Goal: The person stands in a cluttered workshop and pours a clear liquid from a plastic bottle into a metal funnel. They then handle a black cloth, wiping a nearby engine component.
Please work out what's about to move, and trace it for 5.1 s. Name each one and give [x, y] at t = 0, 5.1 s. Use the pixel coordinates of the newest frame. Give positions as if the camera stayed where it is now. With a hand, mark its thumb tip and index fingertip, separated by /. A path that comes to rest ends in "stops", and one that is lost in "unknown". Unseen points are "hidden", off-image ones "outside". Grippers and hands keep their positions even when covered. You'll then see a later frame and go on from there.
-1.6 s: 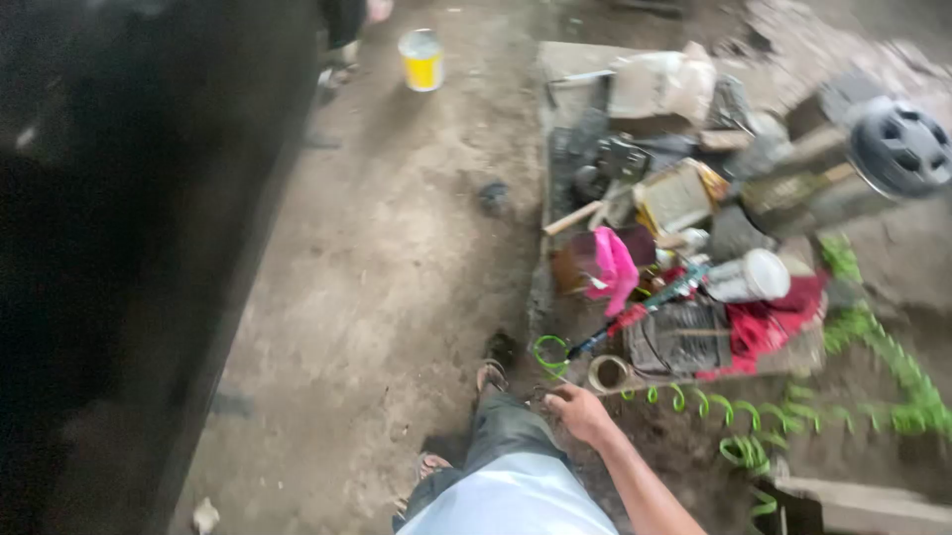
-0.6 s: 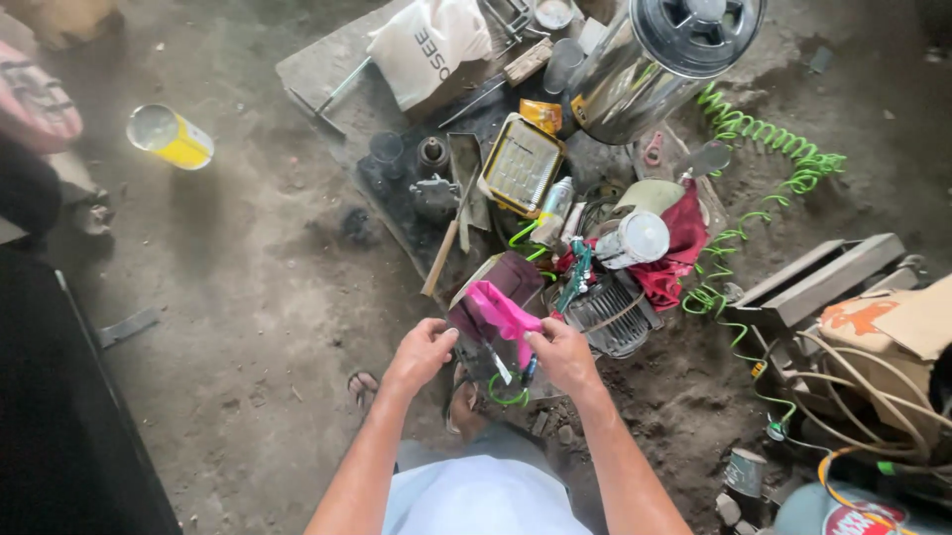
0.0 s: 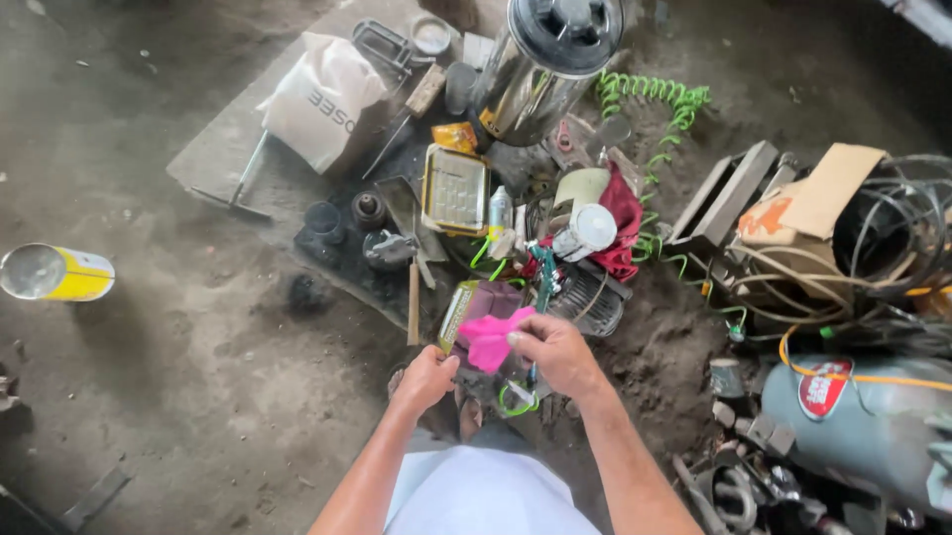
cut-open rectangular tin with stirring stick: [479, 320] outside
left hand: [456, 359]/[448, 361] outside

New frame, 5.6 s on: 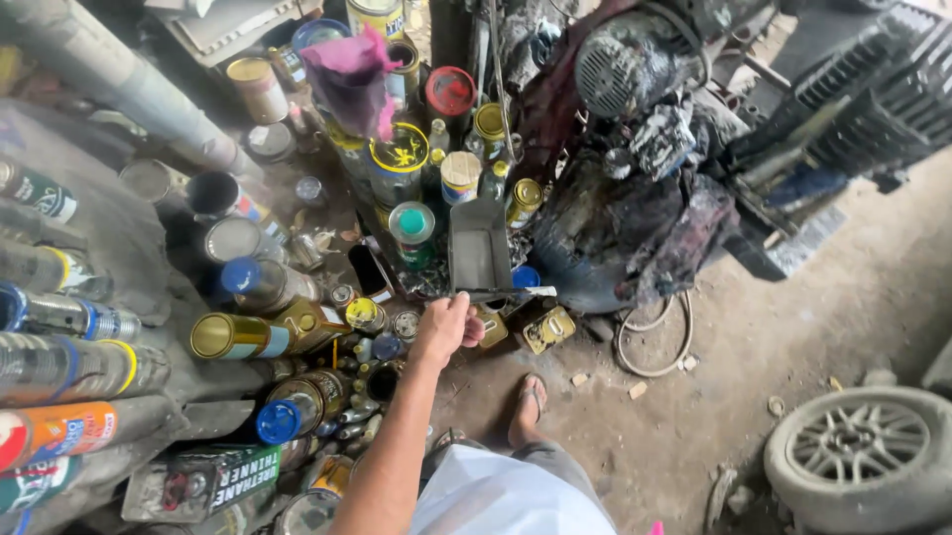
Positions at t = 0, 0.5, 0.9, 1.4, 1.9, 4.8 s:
pink mesh strainer cloth: hidden [660, 421] [678, 356] [685, 309] [610, 351] [352, 75]
cut-open rectangular tin with stirring stick: [480, 250] [476, 231] [481, 234] stops
left hand: [463, 293]/[475, 313] [475, 275]/[491, 290] [472, 273]/[497, 290] [490, 280]/[503, 292] [483, 368]/[490, 377] unknown

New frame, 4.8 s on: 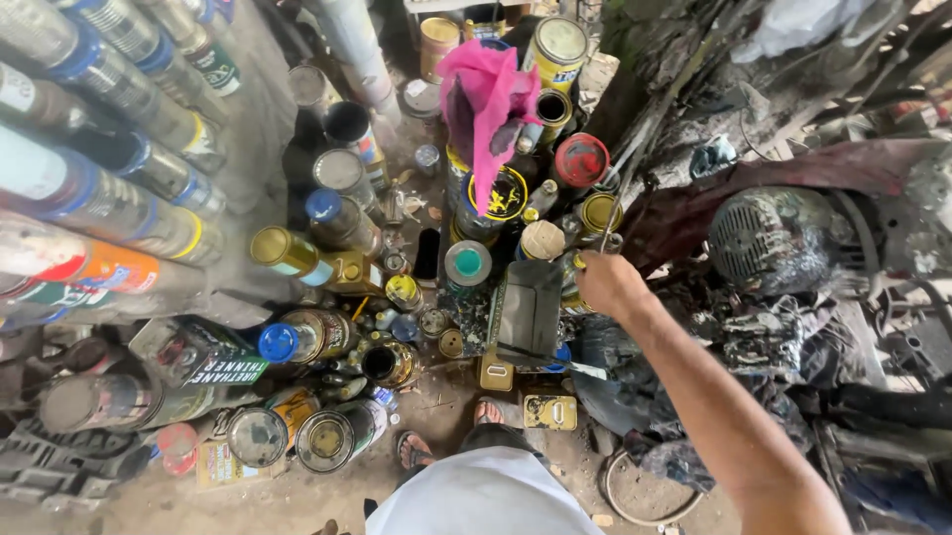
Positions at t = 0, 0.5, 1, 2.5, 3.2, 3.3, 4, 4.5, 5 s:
clear bottle: [570, 275] [568, 278] [570, 312] [488, 508] [450, 416] [451, 410] [460, 349] stops
small yellow bottle cap: [580, 262] [584, 284] [588, 306] [534, 482] [500, 398] [503, 389] [632, 415] [649, 458] [641, 471]
right hand: [579, 276]/[586, 270] [573, 271]/[583, 256] [590, 319]/[589, 304] [527, 488]/[544, 480] [504, 406]/[502, 383] [501, 406]/[501, 379] [630, 429]/[630, 398] [648, 473]/[655, 442] [641, 482]/[650, 457]

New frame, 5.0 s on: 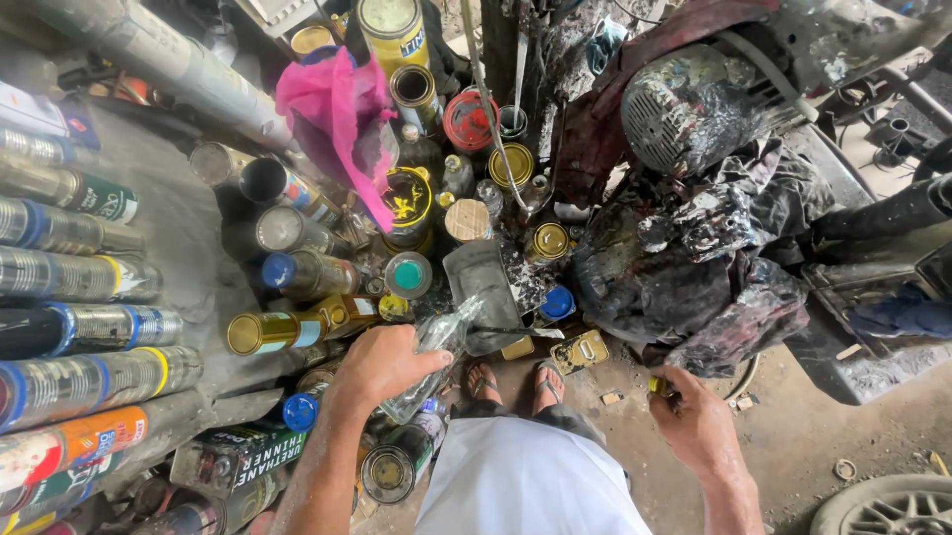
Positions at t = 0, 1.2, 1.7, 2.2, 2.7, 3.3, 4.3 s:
clear bottle: [428, 354] [430, 355] [434, 348] [442, 340] [444, 338] [439, 344] [387, 490]
small yellow bottle cap: [654, 386] [659, 417] [650, 408] [643, 390] [636, 366] [560, 259] [554, 234]
left hand: [445, 358]/[409, 354] [453, 351]/[412, 342] [457, 343]/[416, 330] [459, 345]/[422, 333] [456, 352]/[419, 347] [453, 367]/[428, 347] [407, 489]/[398, 480]
right hand: [657, 398]/[658, 370] [656, 426]/[661, 405] [649, 416]/[653, 396] [643, 397]/[646, 378] [638, 378]/[640, 362] [559, 269]/[564, 251] [551, 246]/[550, 224]

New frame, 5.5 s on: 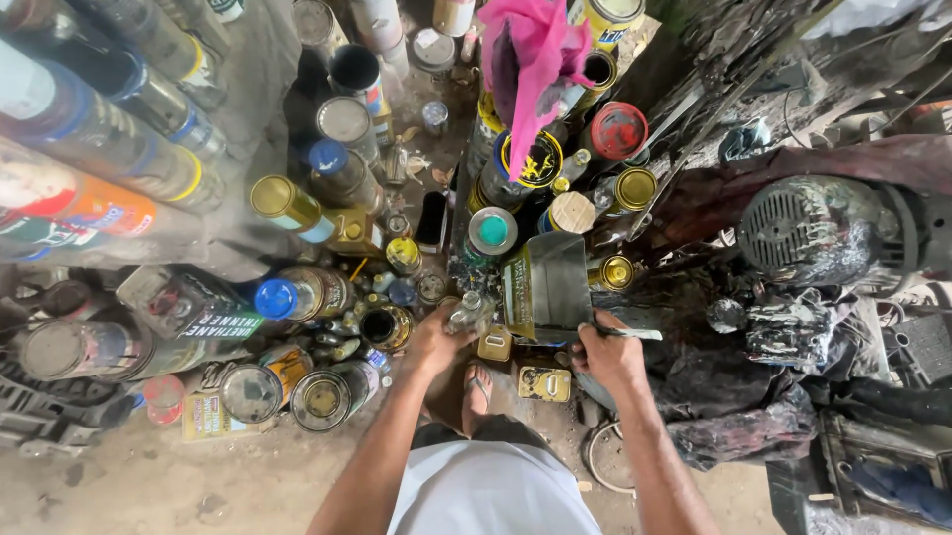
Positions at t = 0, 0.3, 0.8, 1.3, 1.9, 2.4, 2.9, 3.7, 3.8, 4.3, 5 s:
cut-open rectangular tin with stirring stick: [547, 285] [550, 297] [557, 297] [556, 302] [557, 297] [559, 302] [561, 291] stops
clear bottle: [466, 315] [480, 304] [487, 299] [482, 291] [494, 294] stops
round dark green spouted can: [491, 236] [491, 236] [491, 236] [491, 236] [491, 236] [491, 236] [476, 235] [295, 490] [257, 532] outside outside
teal can cap: [492, 230] [492, 230] [492, 230] [492, 230] [492, 230] [492, 230] [477, 231] [318, 461] [282, 505] outside [13, 414]
left hand: [473, 335]/[464, 307] [486, 320]/[471, 292] [497, 312]/[484, 280] [496, 304]/[469, 278] [509, 308]/[478, 281] [477, 275]/[441, 220] [491, 263]/[456, 207] [312, 518]/[276, 451] outside/[245, 483] outside outside
right hand: [583, 328]/[577, 324] [596, 330]/[589, 316] [603, 329]/[599, 315] [591, 343]/[590, 349] [589, 334]/[584, 344] [587, 341]/[588, 350] [592, 394]/[600, 379] [305, 477]/[325, 444] [275, 525]/[279, 482] outside [0, 440]/[19, 402]

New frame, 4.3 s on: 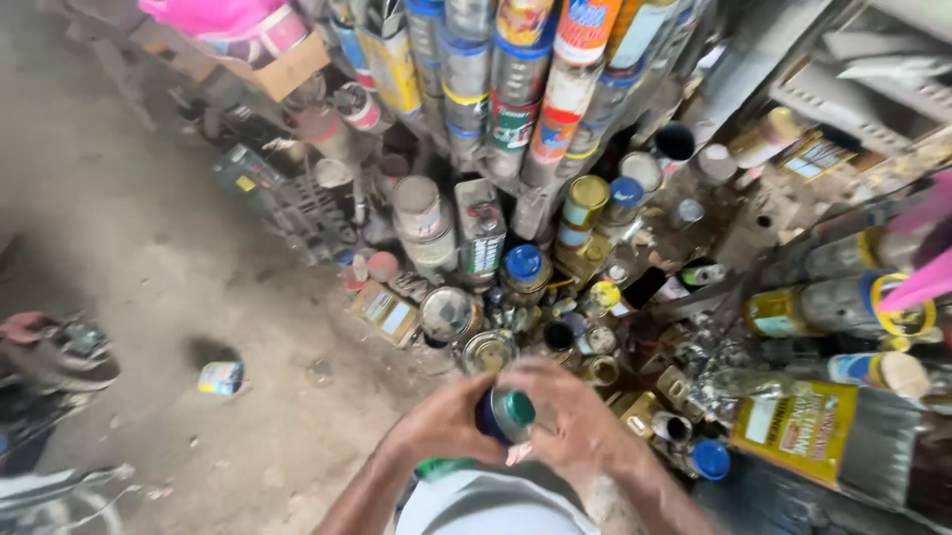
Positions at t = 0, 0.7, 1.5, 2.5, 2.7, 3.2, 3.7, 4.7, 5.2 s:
round dark green spouted can: [503, 413] [347, 320] [296, 286] [281, 288] [290, 291] [305, 296] [298, 282] [307, 286] [364, 263]
teal can cap: [518, 407] [428, 218] [407, 191] stops
rectangular urethane thinner can: [480, 230] [480, 230] [480, 230] [480, 230] [480, 230] [480, 230] [480, 230] [484, 211] [483, 227]
small dark red-rimmed cap: hidden hidden hidden hidden hidden [471, 200] [407, 189] stops
left hand: [504, 460]/[524, 392] [334, 336]/[339, 282] [283, 290]/[284, 245] [273, 287]/[263, 249] [283, 289]/[276, 252] [296, 296]/[289, 253] [293, 283]/[287, 242] [309, 291]/[306, 247] [361, 264]/[362, 219]
right hand: [535, 430]/[501, 392] [411, 227]/[428, 212] [460, 196]/[489, 198] [499, 221]/[504, 214] [489, 213]/[503, 215] [466, 198]/[472, 179] [403, 196]/[409, 168] [460, 224]/[504, 217] [462, 248]/[512, 239]

